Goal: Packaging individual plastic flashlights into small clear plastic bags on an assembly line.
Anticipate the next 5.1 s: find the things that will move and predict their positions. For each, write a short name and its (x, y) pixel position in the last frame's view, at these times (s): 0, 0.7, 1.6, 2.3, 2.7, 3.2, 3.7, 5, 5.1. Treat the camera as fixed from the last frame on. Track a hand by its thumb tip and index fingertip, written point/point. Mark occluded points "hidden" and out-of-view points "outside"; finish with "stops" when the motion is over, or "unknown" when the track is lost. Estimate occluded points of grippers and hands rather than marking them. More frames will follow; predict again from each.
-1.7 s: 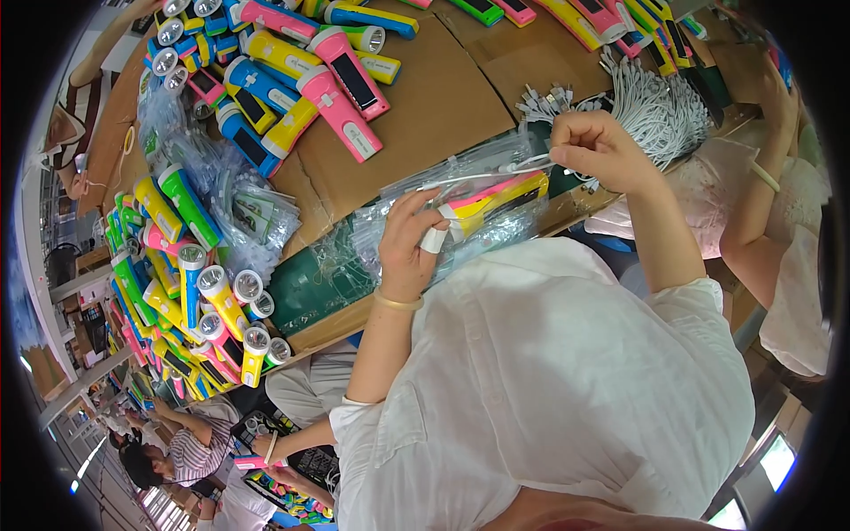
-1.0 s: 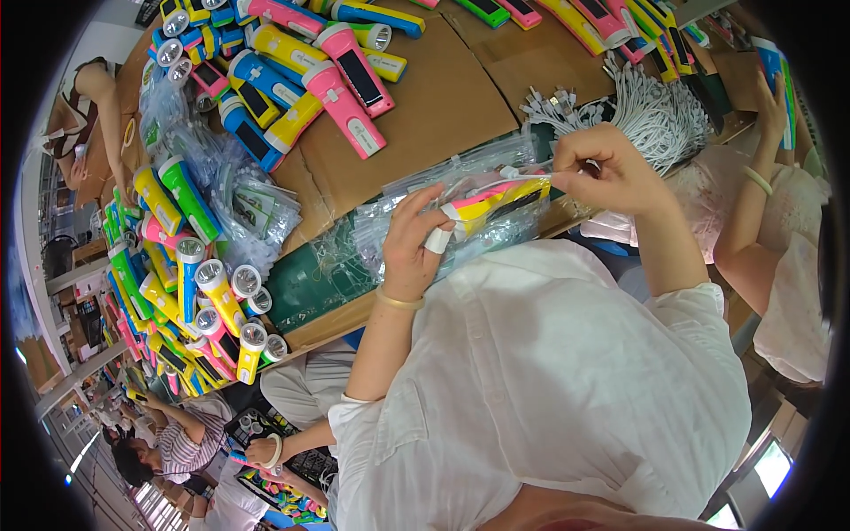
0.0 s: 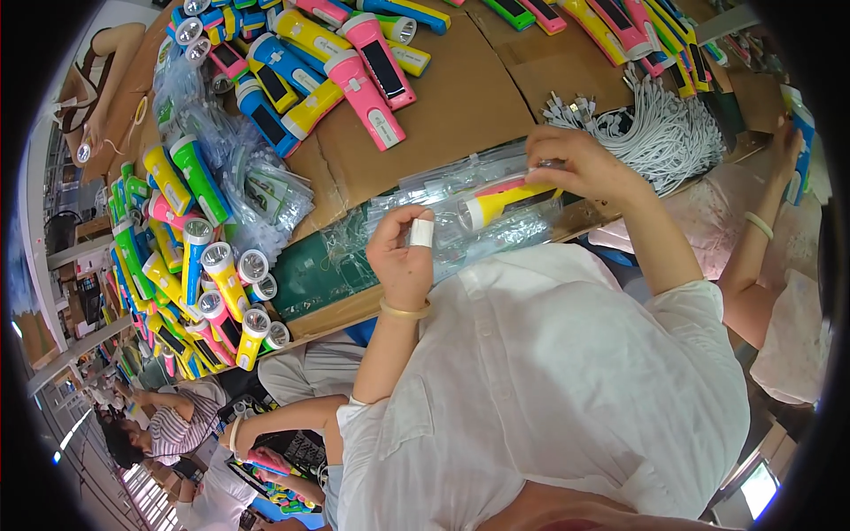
pink and green flashlight: (379, 60) (379, 60) (379, 60) (379, 60) (379, 60) (378, 63) (487, 98) (513, 204) (513, 204)
white USB cable: hidden hidden hidden hidden hidden hidden hidden (632, 91) (590, 105)
clear plastic bag: hidden (500, 186) (492, 197) (473, 212) (472, 215) (504, 203) (503, 199) stops
left hand: (428, 218)/(424, 213) (479, 171)/(468, 159) (471, 178)/(472, 167) (435, 201)/(431, 192) (438, 211)/(438, 200) (479, 239)/(490, 235) (466, 227)/(470, 220) (458, 222)/(456, 211) (459, 221)/(457, 210)
right hand: (533, 183)/(537, 171) outside (491, 172)/(491, 164) (466, 188)/(454, 178) (458, 199)/(449, 193) (380, 95)/(389, 63) (490, 129)/(474, 86) (646, 99)/(646, 100) (647, 107)/(649, 114)

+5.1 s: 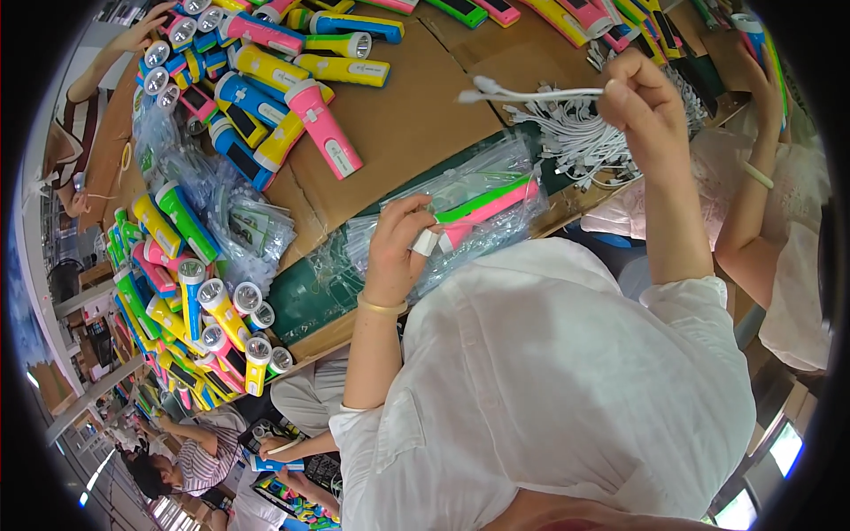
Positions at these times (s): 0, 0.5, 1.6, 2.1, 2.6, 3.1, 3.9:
pink and green flashlight: (483, 207) (475, 213) (458, 232) (481, 214) (477, 220) (495, 154) hidden
white USB cable: (545, 94) (494, 192) (430, 222) hidden hidden hidden hidden
clear plastic bag: (479, 198) (470, 205) (446, 231) (463, 218) (459, 224) (477, 141) hidden
left hand: (435, 230)/(430, 220) (438, 231)/(430, 223) (418, 237)/(409, 230) (405, 237)/(402, 232) (419, 229)/(413, 226) (414, 218)/(414, 203) (458, 181)/(455, 174)
right hand: (606, 85)/(609, 92) (518, 196)/(539, 189) (436, 235)/(439, 224) (515, 182)/(516, 173) (486, 238)/(468, 208) (517, 128)/(509, 121) (485, 136)/(480, 125)

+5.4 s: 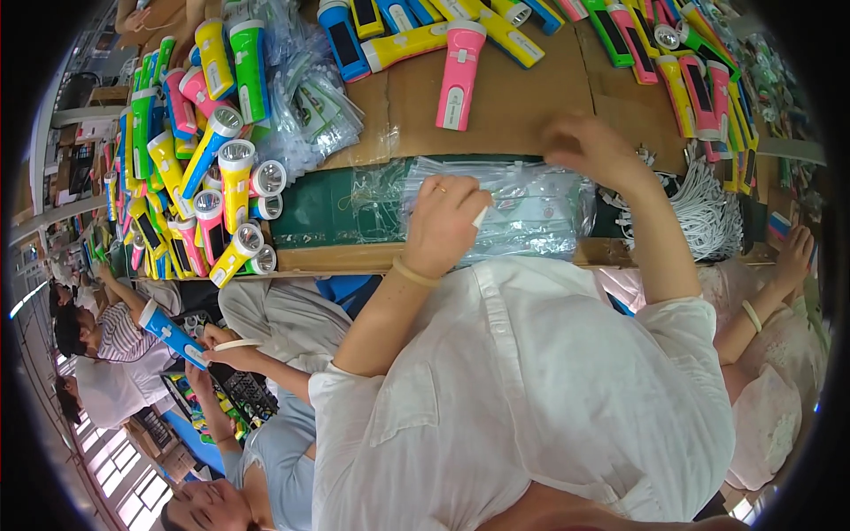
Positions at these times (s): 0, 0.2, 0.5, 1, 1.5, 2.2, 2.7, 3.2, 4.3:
pink and green flashlight: (460, 76) (455, 76) (491, 79) (564, 140) (546, 223) (559, 219) stops
white USB cable: hidden hidden hidden hidden hidden (659, 183) (691, 148) (665, 175) (594, 217)
clear plastic bag: (526, 210) (550, 218) (549, 221) (568, 230) (562, 218) (574, 211) (569, 210) (568, 212) (562, 215)
left hand: (474, 212)/(485, 204) (518, 241)/(523, 238) (507, 232)/(517, 226) (511, 220)/(521, 216) (517, 227)/(527, 219) (504, 214)/(507, 204) (508, 218)/(511, 208) (510, 220)/(512, 211) (506, 225)/(507, 216)
right hand: (552, 153)/(547, 127) (448, 100)/(483, 38) (476, 105)/(503, 42) (549, 178)/(552, 125) (567, 229)/(552, 207) (656, 195)/(660, 195) (699, 156)/(687, 144) (730, 193)/(719, 189) (626, 224)/(633, 227)

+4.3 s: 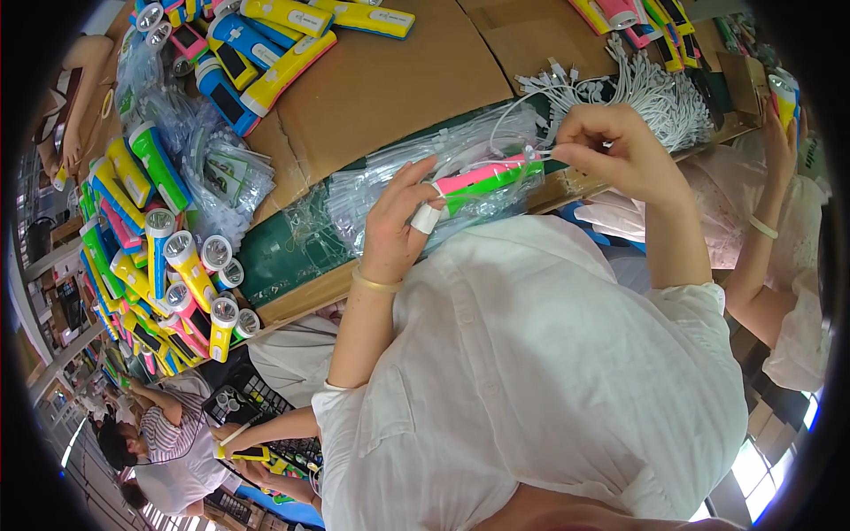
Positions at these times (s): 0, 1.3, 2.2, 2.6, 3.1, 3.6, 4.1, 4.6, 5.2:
pink and green flashlight: (486, 183) (491, 182) (533, 158) outside hidden hidden hidden hidden hidden
clear plastic bag: (478, 174) (473, 184) (515, 167) outside hidden hidden hidden hidden hidden
clear plastic bag: hidden hidden hidden (488, 160) (487, 158) (475, 165) (462, 173) (461, 187) (489, 177)
left hand: (440, 204)/(437, 195) (398, 209)/(395, 203) (420, 176)/(427, 166) (445, 172)/(448, 149) (445, 177)/(454, 160) (455, 176)/(457, 165) (419, 182)/(419, 170) (415, 193)/(408, 178) (456, 215)/(464, 211)
right hand: (559, 153)/(570, 153) (545, 129)/(555, 122) (569, 98)/(563, 93) outside (571, 9)/outside (356, 335)/(266, 318) (481, 158)/(480, 151) (452, 183)/(434, 173) (395, 43)/(394, 4)

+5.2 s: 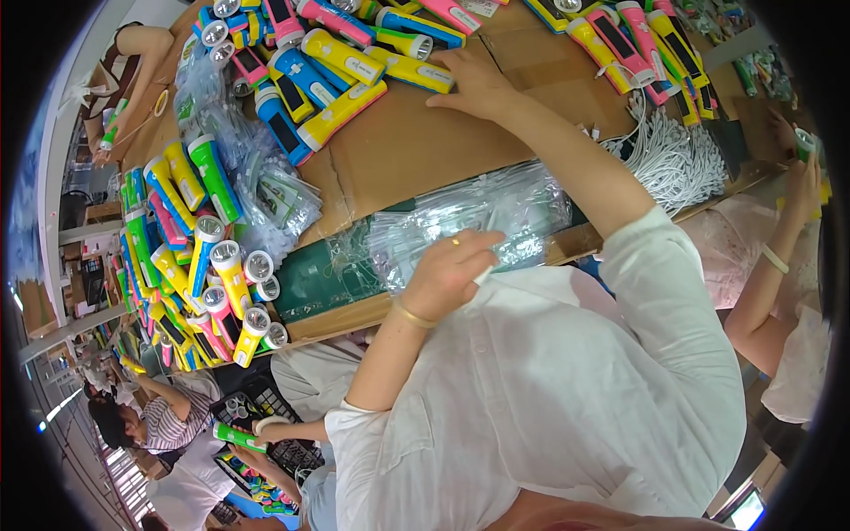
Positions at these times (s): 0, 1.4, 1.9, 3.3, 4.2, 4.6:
yellow and blue flashlight: (412, 70) (507, 212) (514, 213) (490, 236) hidden hidden
white USB cable: hidden hidden (625, 98) (482, 219) hidden hidden
clear plastic bag: (511, 228) (502, 207) (509, 207) (478, 237) hidden hidden
left hand: (479, 260)/(487, 258) (473, 238)/(470, 231) (478, 238)/(472, 230) (445, 241)/(445, 235) (471, 208)/(471, 196) (473, 208)/(474, 196)
right hand: (436, 98)/(437, 60) (542, 174)/(537, 158) (639, 70)/(630, 87) (500, 225)/(499, 214) (518, 135)/(512, 120) (496, 200)/(493, 187)

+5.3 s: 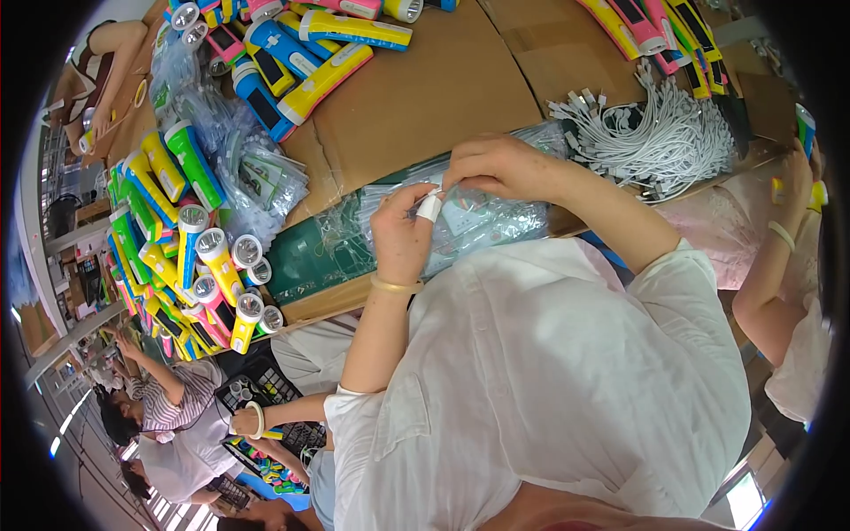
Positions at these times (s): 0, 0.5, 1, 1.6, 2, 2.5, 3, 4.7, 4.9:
yellow and blue flashlight: (355, 29) (355, 29) (383, 35) (506, 191) (509, 201) (515, 203) (510, 203) hidden hidden
white USB cable: hidden hidden hidden hidden hidden (626, 48) (535, 170) hidden hidden
clear plastic bag: (483, 206) (484, 194) (500, 194) (497, 205) (503, 189) (508, 186) (501, 186) hidden hidden
left hand: (436, 199)/(431, 189) (428, 218)/(434, 207) (468, 227)/(475, 221) (468, 226)/(468, 218) (465, 219)/(462, 211) (467, 216)/(460, 205) (465, 216)/(459, 205) (448, 203)/(443, 193) (451, 210)/(446, 198)
right hand: (467, 188)/(451, 185) (483, 120)/(478, 109) (408, 74)/(398, 41) (540, 187)/(524, 171) (555, 174)/(547, 154) (655, 91)/(646, 89) (581, 160)/(594, 170) outside outside

